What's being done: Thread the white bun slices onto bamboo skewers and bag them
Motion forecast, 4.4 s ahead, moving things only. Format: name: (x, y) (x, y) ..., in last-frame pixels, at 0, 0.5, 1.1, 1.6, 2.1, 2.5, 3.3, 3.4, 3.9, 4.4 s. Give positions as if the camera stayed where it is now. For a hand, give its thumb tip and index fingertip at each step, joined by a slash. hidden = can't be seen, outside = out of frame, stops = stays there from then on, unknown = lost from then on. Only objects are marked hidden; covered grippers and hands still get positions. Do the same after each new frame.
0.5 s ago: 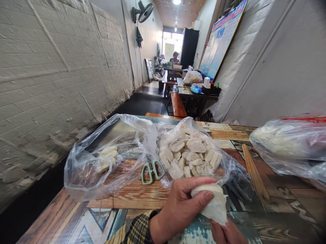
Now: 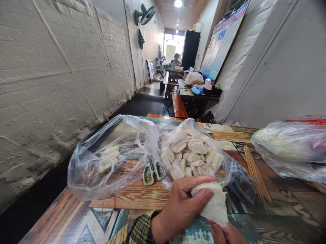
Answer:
bamboo skewer with white bun slices: (214, 205) (205, 198) (212, 204) (212, 204) (212, 203) (211, 203) (216, 202) (219, 201) (223, 199) (221, 199)
white bun slice: hidden hidden hidden hidden hidden hidden (198, 186) (196, 201) (202, 212) (200, 209)
left hand: (213, 192)/(216, 184) (202, 179)/(206, 172) (215, 184)/(215, 183) (209, 177)/(205, 164) (201, 160)/(196, 159) (200, 168)/(201, 166) (197, 166)/(201, 162) (201, 173)/(205, 168) (199, 204)/(199, 198) (197, 216)/(206, 213)

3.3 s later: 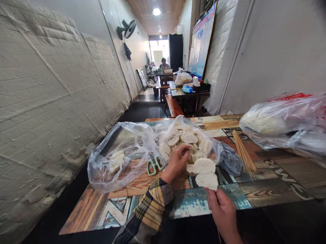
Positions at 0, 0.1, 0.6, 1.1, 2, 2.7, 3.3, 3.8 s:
bamboo skewer with white bun slices: (206, 176) (208, 176) (211, 174) (210, 174) (196, 175) stops
white bun slice: (191, 167) (191, 179) (196, 187) (195, 185) (185, 154) (183, 153) (186, 153) (188, 155)
left hand: (189, 152)/(192, 149) (192, 158)/(196, 153) (192, 180)/(193, 176) (193, 190)/(199, 186) (182, 150)/(183, 149) (181, 149)/(182, 148) (183, 151)/(185, 150) (186, 152)/(186, 153)
right hand: (209, 190)/(204, 192) (209, 189)/(204, 191) (212, 188)/(207, 191) (212, 188)/(206, 190) (201, 185)/(197, 192) stops

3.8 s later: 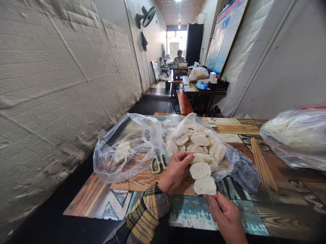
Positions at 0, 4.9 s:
bamboo skewer with white bun slices: (203, 181) (209, 197)
white bun slice: (198, 159) (200, 181)
left hand: (197, 156)/(196, 156) (207, 203)/(207, 157)

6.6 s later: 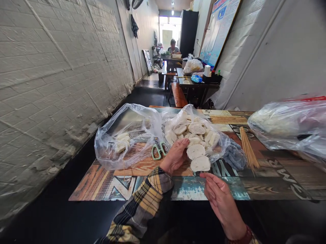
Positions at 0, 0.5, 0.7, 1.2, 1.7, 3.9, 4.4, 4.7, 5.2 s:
bamboo skewer with white bun slices: (198, 158) (200, 156) (199, 154) (198, 153) (202, 148) hidden (131, 139) (133, 140) (124, 144)
white bun slice: (193, 141) (195, 140) (195, 139) (192, 139) (196, 135) hidden (129, 134) (131, 135) (120, 139)
right hand: (207, 177)/(201, 175) (208, 177)/(203, 175) (206, 174)/(201, 172) (204, 174)/(199, 170) (207, 170)/(202, 166) unknown

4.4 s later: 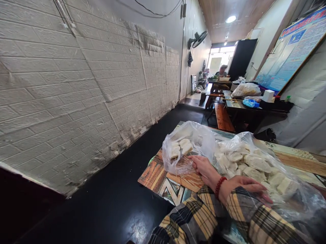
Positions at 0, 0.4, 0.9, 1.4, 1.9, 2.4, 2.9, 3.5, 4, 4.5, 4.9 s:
bamboo skewer with white bun slices: (186, 146) (187, 148) (180, 149) (185, 144) stops
white bun slice: (183, 142) (185, 143) (176, 143) (183, 138) (186, 138) stops
left hand: (260, 190)/(266, 193) (260, 187)/(264, 192) (257, 183)/(262, 189) (258, 176)/(262, 180) (255, 165)/(250, 164) (258, 169)/(254, 170) (258, 168)/(250, 172) (260, 178)/(253, 183) (259, 171)/(256, 177) (243, 174)/(245, 170) (249, 193)/(250, 192)
right hand: (191, 158)/(188, 161) (191, 159)/(187, 161) (182, 162)/(181, 168) (187, 156)/(190, 153) (204, 170)/(199, 160) outside outside outside outside outside (276, 200)/(265, 202)

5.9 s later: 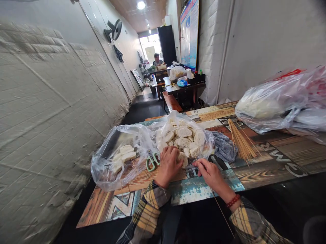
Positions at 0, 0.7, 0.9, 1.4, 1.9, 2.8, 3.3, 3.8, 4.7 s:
bamboo skewer: (215, 198) (213, 187) (195, 173) (186, 157) (186, 156) (188, 156) (189, 157) (190, 160) (195, 161)
white bun slice: (182, 160) (176, 142) (174, 142) (175, 143) (174, 144) (179, 146) (179, 147) (180, 149) (188, 153)
left hand: (181, 160)/(180, 155) (176, 143)/(173, 140) (174, 143)/(172, 136) (174, 142)/(175, 138) (173, 142)/(174, 139) (179, 145)/(179, 139) (175, 144)/(179, 141) (177, 147)/(181, 144) (184, 149)/(188, 148)
right hand: (198, 162)/(194, 167) (200, 154)/(197, 158) (184, 155)/(183, 160) (185, 159)/(181, 155) (186, 158)/(181, 153) (187, 156)/(182, 152) (187, 158)/(184, 159) (191, 163)/(188, 165) (193, 161)/(191, 165)

